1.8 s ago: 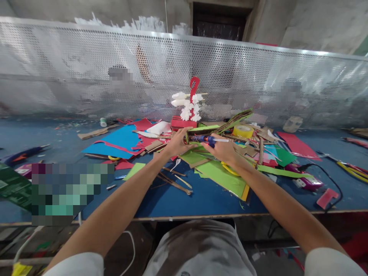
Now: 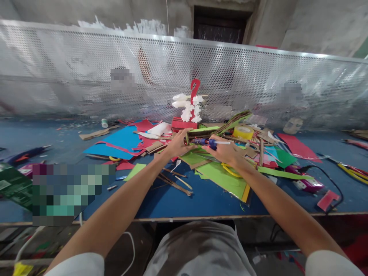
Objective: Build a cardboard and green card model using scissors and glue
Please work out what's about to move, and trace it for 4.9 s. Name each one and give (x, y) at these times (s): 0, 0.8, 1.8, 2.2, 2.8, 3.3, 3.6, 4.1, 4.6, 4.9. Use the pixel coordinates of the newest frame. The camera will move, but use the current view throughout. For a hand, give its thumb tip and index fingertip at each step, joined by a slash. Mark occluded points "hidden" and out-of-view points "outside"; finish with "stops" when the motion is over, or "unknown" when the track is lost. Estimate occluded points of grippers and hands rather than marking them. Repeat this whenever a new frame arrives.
green card and cardboard model: (211, 132) (202, 125) (200, 129) (200, 128) (199, 128) (198, 128) stops
blue hot glue gun: (211, 143) (232, 134) (236, 132) (236, 132) (236, 131) (238, 129) (239, 128) (231, 133) (232, 134) (232, 129)
left hand: (196, 146)/(193, 129) (191, 142)/(186, 127) (188, 143)/(184, 127) (188, 143)/(184, 127) (188, 143)/(184, 127) (187, 142)/(183, 127) (187, 141)/(183, 126) (185, 140)/(180, 125) stops
right hand: (204, 145)/(209, 146) (225, 136)/(229, 137) (227, 134)/(234, 138) (227, 134)/(235, 140) (228, 134)/(233, 138) (230, 132)/(234, 138) (235, 128)/(234, 138) (234, 146)/(231, 139) (238, 141)/(233, 138) (240, 136)/(233, 134)

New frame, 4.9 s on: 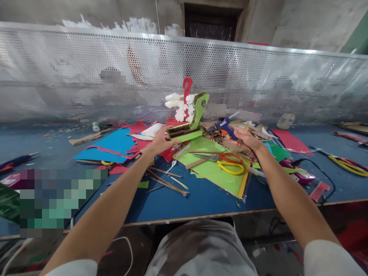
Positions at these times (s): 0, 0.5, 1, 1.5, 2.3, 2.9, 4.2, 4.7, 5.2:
green card and cardboard model: (190, 126) (190, 127) (190, 127) (190, 127) (199, 130) (202, 129) (203, 131) stops
blue hot glue gun: (225, 126) (223, 129) (221, 143) hidden hidden hidden hidden hidden hidden
left hand: (179, 141)/(174, 127) (180, 141)/(174, 127) (180, 142)/(173, 128) (180, 142)/(173, 128) (187, 145)/(184, 129) (190, 145)/(186, 127) (190, 147)/(187, 129) (189, 145)/(187, 128) (187, 140)/(187, 128)
right hand: (233, 134)/(227, 132) (226, 138)/(226, 136) (223, 141)/(225, 146) (207, 153)/(204, 152) (207, 141)/(199, 142) (208, 139)/(199, 139) (219, 130)/(213, 129) (211, 135)/(212, 124) (211, 135)/(212, 125)

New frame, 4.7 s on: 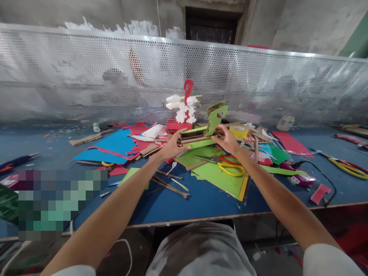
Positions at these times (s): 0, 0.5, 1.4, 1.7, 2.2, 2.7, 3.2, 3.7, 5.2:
right hand: (211, 136)/(213, 126) (212, 136)/(212, 127) (214, 135)/(213, 126) (214, 134)/(213, 126) (211, 136)/(213, 127) (208, 138)/(213, 129) (204, 139)/(213, 127) (212, 136)/(213, 128) (215, 136)/(214, 128)

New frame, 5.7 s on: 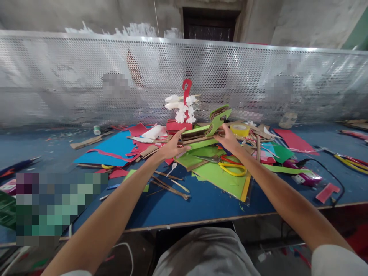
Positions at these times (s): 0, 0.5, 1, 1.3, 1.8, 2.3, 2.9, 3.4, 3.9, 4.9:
green card and cardboard model: (205, 133) (206, 133) (205, 132) (199, 119) (209, 117) (215, 114) (209, 127) (206, 148) (197, 147) (183, 132)
left hand: (190, 148)/(187, 128) (192, 147)/(187, 126) (190, 146)/(186, 125) (190, 137)/(180, 120) (201, 140)/(188, 122) (198, 138)/(196, 123) (195, 140)/(191, 123) (192, 157)/(193, 123) (188, 158)/(193, 131) (179, 145)/(176, 127)

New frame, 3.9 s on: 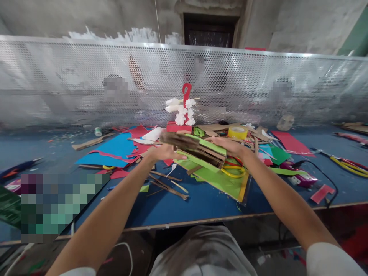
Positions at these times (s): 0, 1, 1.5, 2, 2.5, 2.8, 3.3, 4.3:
green card and cardboard model: (196, 149) (182, 134) (181, 133) stops
left hand: (187, 159)/(192, 133) (179, 146)/(176, 130) (177, 147)/(173, 132) stops
right hand: (210, 137)/(203, 141) (209, 142)/(207, 125) (221, 152)/(231, 153) (218, 151)/(229, 154) (222, 151)/(225, 151) (224, 150)/(226, 150) (221, 150)/(228, 151) (220, 150)/(229, 151)

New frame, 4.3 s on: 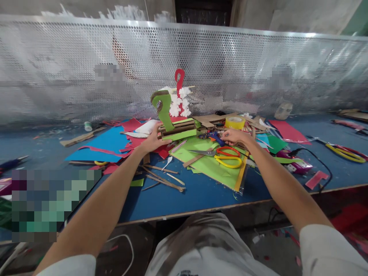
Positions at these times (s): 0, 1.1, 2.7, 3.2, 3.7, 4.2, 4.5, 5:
blue hot glue gun: (216, 137) (216, 123) (221, 123) (220, 123) (221, 123) (221, 123) (219, 124) (218, 124)
right hand: (216, 141)/(225, 142) (218, 130)/(220, 130) (215, 127)/(221, 132) (214, 127)/(220, 133) stops

